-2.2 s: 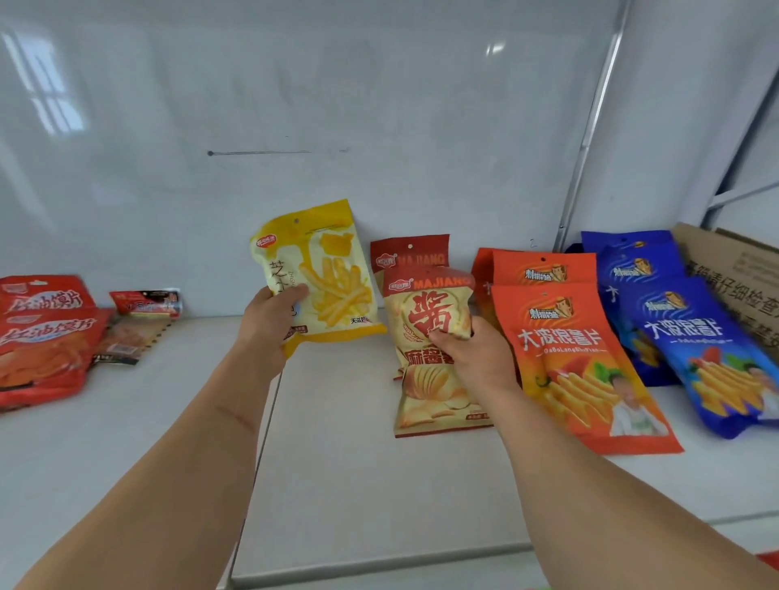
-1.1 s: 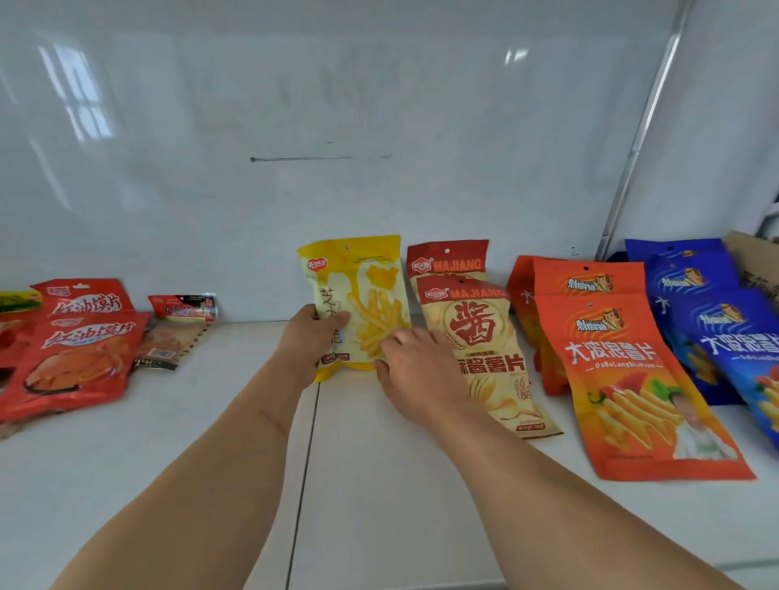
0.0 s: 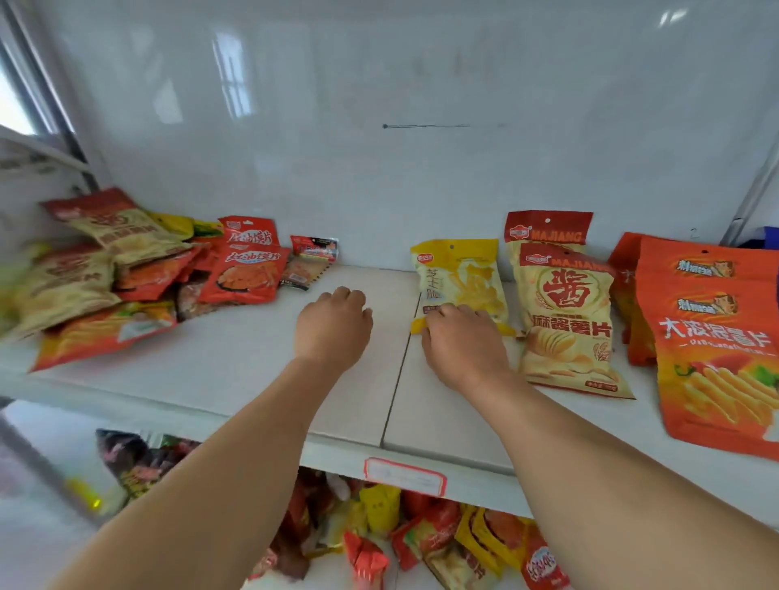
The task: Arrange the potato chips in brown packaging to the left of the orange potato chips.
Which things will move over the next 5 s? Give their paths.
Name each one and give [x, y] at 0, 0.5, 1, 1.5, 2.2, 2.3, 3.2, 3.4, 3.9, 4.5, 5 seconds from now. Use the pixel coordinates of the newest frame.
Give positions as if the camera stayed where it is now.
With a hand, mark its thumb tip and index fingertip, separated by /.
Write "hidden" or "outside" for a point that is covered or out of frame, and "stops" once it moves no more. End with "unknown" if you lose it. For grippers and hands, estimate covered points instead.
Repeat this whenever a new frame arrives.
brown Majiang chip bag: [119, 228] [119, 228] [119, 228] [103, 223] [156, 219] [166, 215] [322, 298] [427, 334] [597, 370] [579, 347] [563, 329]
brown Majiang chip bag: [63, 287] [63, 287] [63, 287] [72, 287] [66, 292] [61, 286] [189, 373] [275, 402] [425, 401] [472, 378] [510, 380]
left hand: [363, 303]/[357, 298] [191, 325]/[190, 322] [26, 291]/[31, 285] [62, 272]/[26, 281] [64, 279]/[64, 276] [57, 274]/[61, 276] [176, 338]/[194, 342] [266, 364]/[279, 368] [419, 362]/[425, 365] [463, 340]/[464, 341] [500, 347]/[494, 346]
right hand: [427, 324]/[429, 321] [257, 321]/[267, 322] [112, 288]/[123, 289] [104, 226]/[132, 222] [129, 227]/[153, 226] [130, 229]/[150, 226] [298, 296]/[307, 298] [406, 323]/[426, 326] [589, 356]/[609, 358] [577, 336]/[595, 343] [573, 324]/[601, 328]

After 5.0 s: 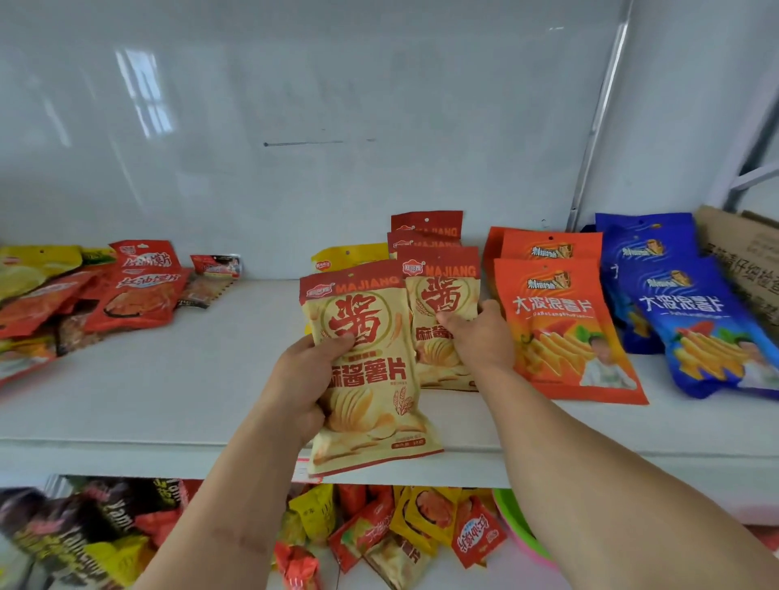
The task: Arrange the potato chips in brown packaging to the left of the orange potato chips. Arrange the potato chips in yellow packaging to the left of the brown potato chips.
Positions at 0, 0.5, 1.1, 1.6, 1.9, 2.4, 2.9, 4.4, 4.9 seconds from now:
brown Majiang chip bag: [441, 316] [430, 242] [430, 242] [430, 242] [430, 242] hidden hidden hidden hidden
brown Majiang chip bag: [368, 365] [428, 339] [432, 324] [432, 318] [448, 321] stops
yellow chip bag: [34, 268] [34, 268] [34, 268] [34, 268] [34, 268] [34, 268] [34, 268] [10, 284] outside
left hand: [359, 337]/[358, 338] [420, 308]/[418, 316] [425, 294]/[417, 304] [356, 325]/[345, 318] [247, 364]/[246, 364] outside outside outside outside
right hand: [441, 311]/[468, 312] [465, 329]/[482, 330] [447, 333]/[463, 329] [422, 343]/[431, 331] [309, 369]/[313, 367] [67, 368]/[78, 369] outside outside/[9, 290] outside

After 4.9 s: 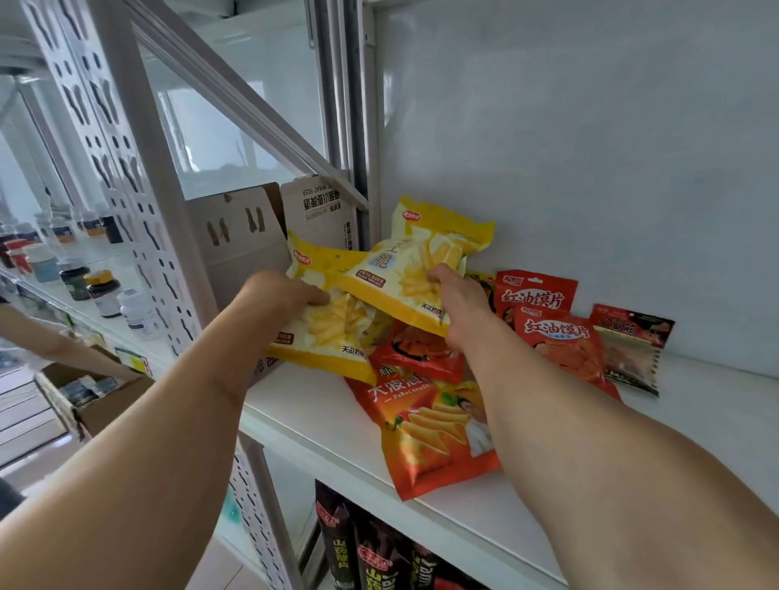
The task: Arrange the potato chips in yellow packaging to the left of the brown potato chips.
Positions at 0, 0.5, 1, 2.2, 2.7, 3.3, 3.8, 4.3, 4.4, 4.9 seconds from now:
yellow chip bag: [416, 264] [525, 294] outside outside outside outside stops
yellow chip bag: [323, 310] [396, 358] [615, 509] outside outside outside outside outside outside outside
left hand: [334, 294]/[300, 298] [416, 355]/[402, 341] [627, 517]/[626, 498] outside outside outside outside outside outside/[758, 444] [490, 417]/[487, 401]
right hand: [422, 269]/[427, 276] [532, 314]/[530, 320] outside outside outside outside outside outside outside [591, 424]/[577, 413]

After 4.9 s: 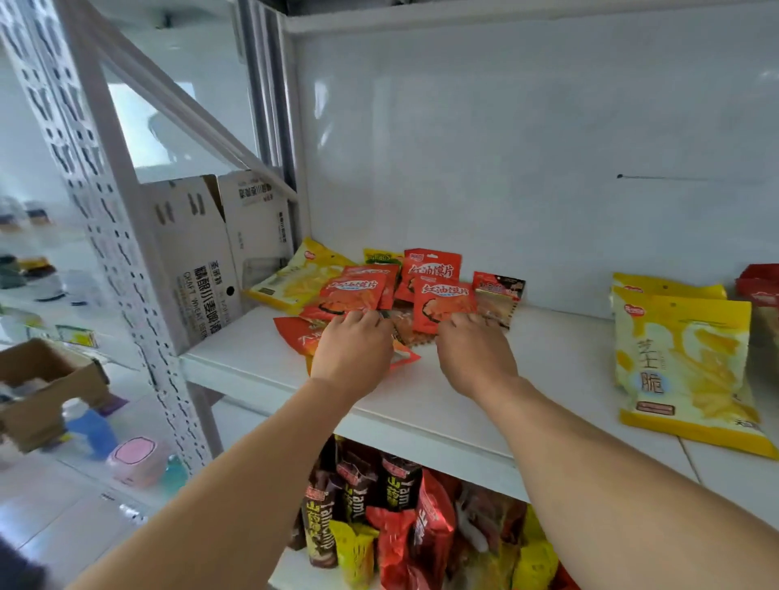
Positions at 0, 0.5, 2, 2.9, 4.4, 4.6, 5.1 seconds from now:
yellow chip bag: [301, 276] [301, 276] [302, 281] [263, 280] [624, 380] [650, 373] [676, 392]
orange chip bag: [310, 341] [310, 341] [344, 368] [342, 373] outside outside outside
left hand: [381, 336]/[381, 329] [311, 288]/[306, 292] [295, 276]/[280, 273] [252, 283]/[239, 284] [649, 370]/[628, 372] [676, 365]/[651, 361] [700, 372]/[667, 380]
right hand: [448, 338]/[443, 334] [369, 288]/[376, 290] [326, 331]/[387, 323] [338, 360]/[352, 372] outside outside outside

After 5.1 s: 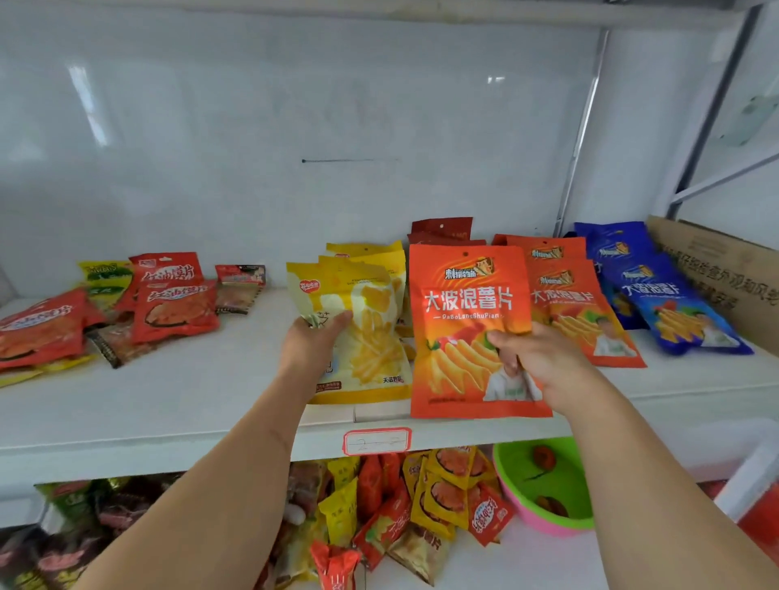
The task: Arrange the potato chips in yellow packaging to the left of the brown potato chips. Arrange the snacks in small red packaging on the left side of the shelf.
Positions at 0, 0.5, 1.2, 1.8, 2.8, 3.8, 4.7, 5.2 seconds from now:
yellow chip bag: [351, 331] [364, 321] [375, 325] [372, 319] stops
orange chip bag: [475, 331] [479, 319] [551, 318] [593, 315] [584, 318] hidden hidden hidden
small red snack packet: [175, 310] [175, 310] [175, 310] [175, 310] [175, 310] [175, 310] [157, 312] [133, 318]
small red snack packet: [166, 270] [166, 270] [166, 270] [166, 270] [166, 270] [166, 270] [153, 275] [149, 270]
left hand: [348, 311]/[334, 323] [382, 307]/[337, 309] [398, 292]/[364, 279] [588, 329]/[578, 330] [538, 362]/[520, 369] [118, 392]/[114, 387] [109, 273]/[105, 284] [127, 276]/[118, 278]
right hand: [487, 336]/[499, 348] [490, 321]/[508, 332] [563, 319]/[580, 329] [603, 314]/[612, 321] [578, 313]/[587, 298] [206, 336]/[212, 344] [147, 306]/[200, 293] [117, 318]/[174, 302]

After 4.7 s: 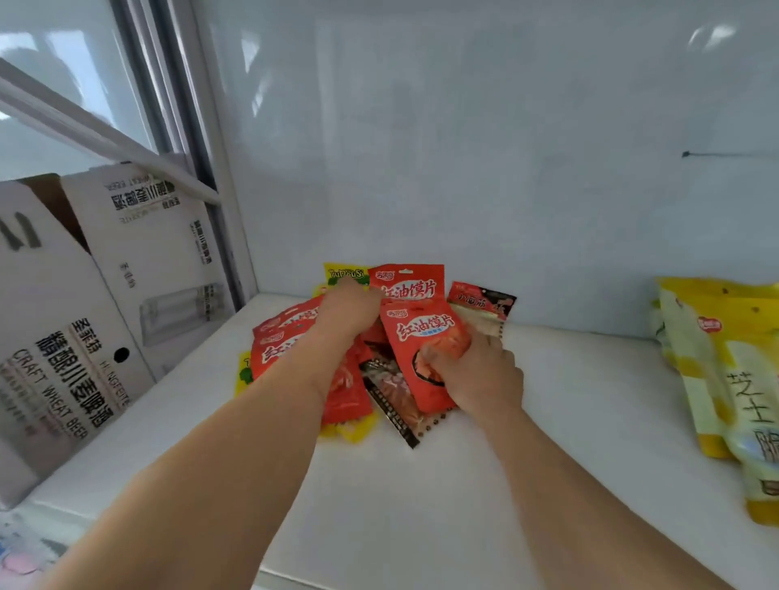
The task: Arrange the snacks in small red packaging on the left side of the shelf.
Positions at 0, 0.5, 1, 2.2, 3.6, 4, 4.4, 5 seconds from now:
small red snack packet: [426, 350] [400, 355] [425, 355] [557, 331] hidden [523, 316] stops
small red snack packet: [405, 292] [395, 283] [380, 278] [472, 309] [559, 356] [586, 361] stops
small red snack packet: [310, 371] [310, 371] [310, 371] [310, 371] [310, 371] [310, 371] [310, 371] [273, 366]
left hand: [375, 290]/[363, 300] [382, 291]/[377, 294] [359, 276]/[359, 275] [448, 283]/[452, 284] [520, 336]/[508, 345] [431, 340]/[427, 333] [304, 325]/[286, 316] [271, 355]/[223, 348]
right hand: [422, 344]/[466, 327] [390, 357]/[436, 335] [419, 348]/[437, 338] [555, 333]/[584, 333] [596, 353]/[612, 355] [501, 344]/[506, 338] [361, 329]/[371, 325] [304, 298]/[323, 326]

